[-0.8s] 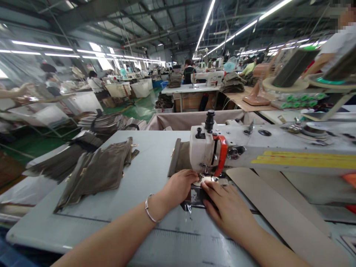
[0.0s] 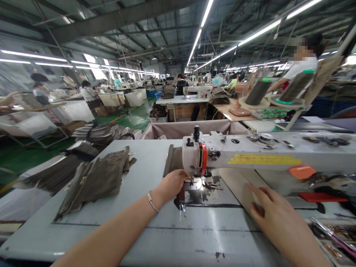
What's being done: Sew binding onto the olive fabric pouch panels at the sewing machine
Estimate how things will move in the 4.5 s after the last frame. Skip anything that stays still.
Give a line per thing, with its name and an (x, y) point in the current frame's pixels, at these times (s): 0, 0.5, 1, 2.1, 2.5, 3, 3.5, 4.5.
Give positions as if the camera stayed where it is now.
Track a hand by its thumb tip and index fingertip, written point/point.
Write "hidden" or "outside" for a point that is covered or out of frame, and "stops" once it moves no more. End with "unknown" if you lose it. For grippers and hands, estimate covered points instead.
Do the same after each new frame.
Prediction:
olive fabric pouch panel: (174, 159) (161, 140) hidden hidden hidden hidden hidden hidden
beige rounded strip: (180, 154) (171, 138) hidden hidden hidden hidden hidden hidden
beige rounded strip: (245, 191) (201, 226) (199, 229) (198, 218) (200, 228) (199, 230) (204, 230) (206, 228)
olive fabric pouch panel: (102, 176) (102, 176) (102, 176) (121, 185) (155, 229) (156, 232) (174, 228) (181, 225)
left hand: (184, 180)/(190, 180) (180, 178)/(183, 173) (190, 199)/(196, 189) (128, 205)/(136, 189) (166, 185)/(169, 180) (173, 185)/(173, 185) (191, 188)/(191, 189) (190, 180)/(190, 183)
right hand: (255, 205)/(250, 186) (215, 230)/(207, 214) (207, 215)/(201, 204) (206, 216)/(201, 205) (202, 198)/(194, 190) (203, 198)/(194, 192) (204, 198)/(194, 186) (203, 199)/(195, 189)

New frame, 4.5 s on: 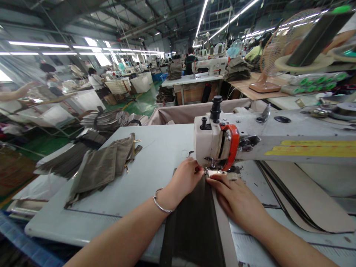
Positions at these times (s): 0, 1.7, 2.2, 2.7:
beige rounded strip: (224, 228) (218, 209) (216, 192) (214, 179)
olive fabric pouch panel: (193, 225) (189, 204) (189, 186) (187, 168)
left hand: (202, 171)/(202, 174) (208, 256)/(212, 251) (205, 229)/(213, 223) (203, 201)/(210, 199)
right hand: (219, 193)/(208, 181) (230, 252)/(215, 235) (228, 239)/(215, 221) (221, 219)/(211, 205)

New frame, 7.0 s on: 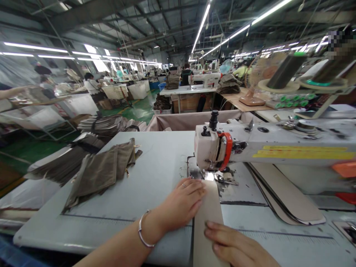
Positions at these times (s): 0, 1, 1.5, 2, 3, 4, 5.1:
beige rounded strip: (208, 222) (213, 222) (214, 215) (212, 211) (219, 229) (221, 225) (219, 218)
olive fabric pouch panel: (102, 171) (102, 171) (102, 171) (105, 164) (187, 226) (193, 221) (192, 212)
left hand: (202, 203)/(211, 193) (203, 204)/(208, 186) (202, 207)/(206, 188) (99, 172)/(105, 165) (197, 182)/(198, 181) (199, 175)/(201, 176) outside/(218, 261)
right hand: (224, 254)/(211, 247) (228, 210)/(214, 203) (225, 209)/(215, 199) (218, 208)/(210, 196) (216, 195)/(206, 183) (217, 196)/(207, 181) (234, 257)/(216, 237)

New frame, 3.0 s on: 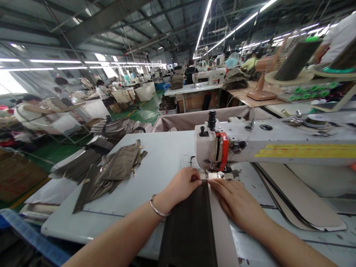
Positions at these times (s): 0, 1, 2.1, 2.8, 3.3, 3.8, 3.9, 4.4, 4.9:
beige rounded strip: (222, 230) (225, 226) (221, 219) (220, 211) (217, 197) (215, 185) (214, 183) (213, 179) (211, 178)
olive fabric pouch panel: (189, 226) (195, 221) (194, 212) (192, 205) (192, 189) (190, 174) (190, 172) (190, 162) (189, 158)
left hand: (200, 182)/(201, 181) (202, 175)/(204, 176) outside/(220, 262) (209, 261)/(219, 253) (206, 230)/(216, 224) (204, 208)/(212, 205) (204, 205)/(211, 201) (203, 188)/(210, 186) (203, 180)/(208, 179)
right hand: (220, 196)/(209, 183) (221, 197)/(210, 181) (238, 260)/(218, 238) (239, 255)/(219, 237) (231, 237)/(215, 221) (222, 221)/(212, 204) (222, 218)/(212, 201) (218, 207)/(210, 190) (215, 203)/(209, 185)

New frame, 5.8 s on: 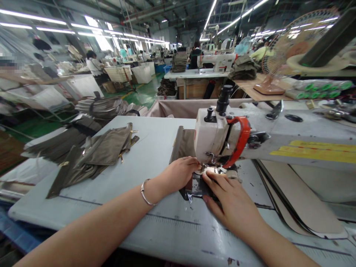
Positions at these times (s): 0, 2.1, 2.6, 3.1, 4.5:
beige rounded strip: (303, 199) (208, 217) hidden hidden (216, 229)
olive fabric pouch panel: (108, 147) (108, 147) (99, 145) (118, 162) (184, 219)
left hand: (195, 171)/(204, 169) (198, 192)/(206, 180) (124, 158)/(134, 145) (134, 185)/(138, 181) (199, 172)/(200, 174)
right hand: (208, 197)/(204, 177) (202, 256)/(199, 225) unknown

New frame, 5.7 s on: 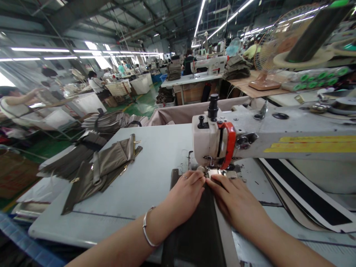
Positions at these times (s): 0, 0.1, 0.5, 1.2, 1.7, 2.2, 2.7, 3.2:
beige rounded strip: (226, 234) (227, 235) (222, 217) (219, 205) (217, 191) (215, 180) (212, 174) (212, 174)
olive fabric pouch panel: (194, 224) (194, 226) (193, 213) (189, 198) (188, 178) (185, 164) (184, 154) (184, 152)
left hand: (206, 188)/(210, 182) (205, 188)/(209, 181) outside (207, 255)/(216, 246) (205, 218)/(213, 215) (204, 194)/(209, 193) (202, 176)/(207, 176) (201, 174)/(207, 175)
right hand: (219, 194)/(208, 180) (220, 195)/(208, 180) (243, 266)/(221, 240) (237, 256)/(217, 234) (228, 238)/(216, 218) (219, 216)/(211, 198) (214, 200)/(208, 181) (213, 198)/(208, 179)

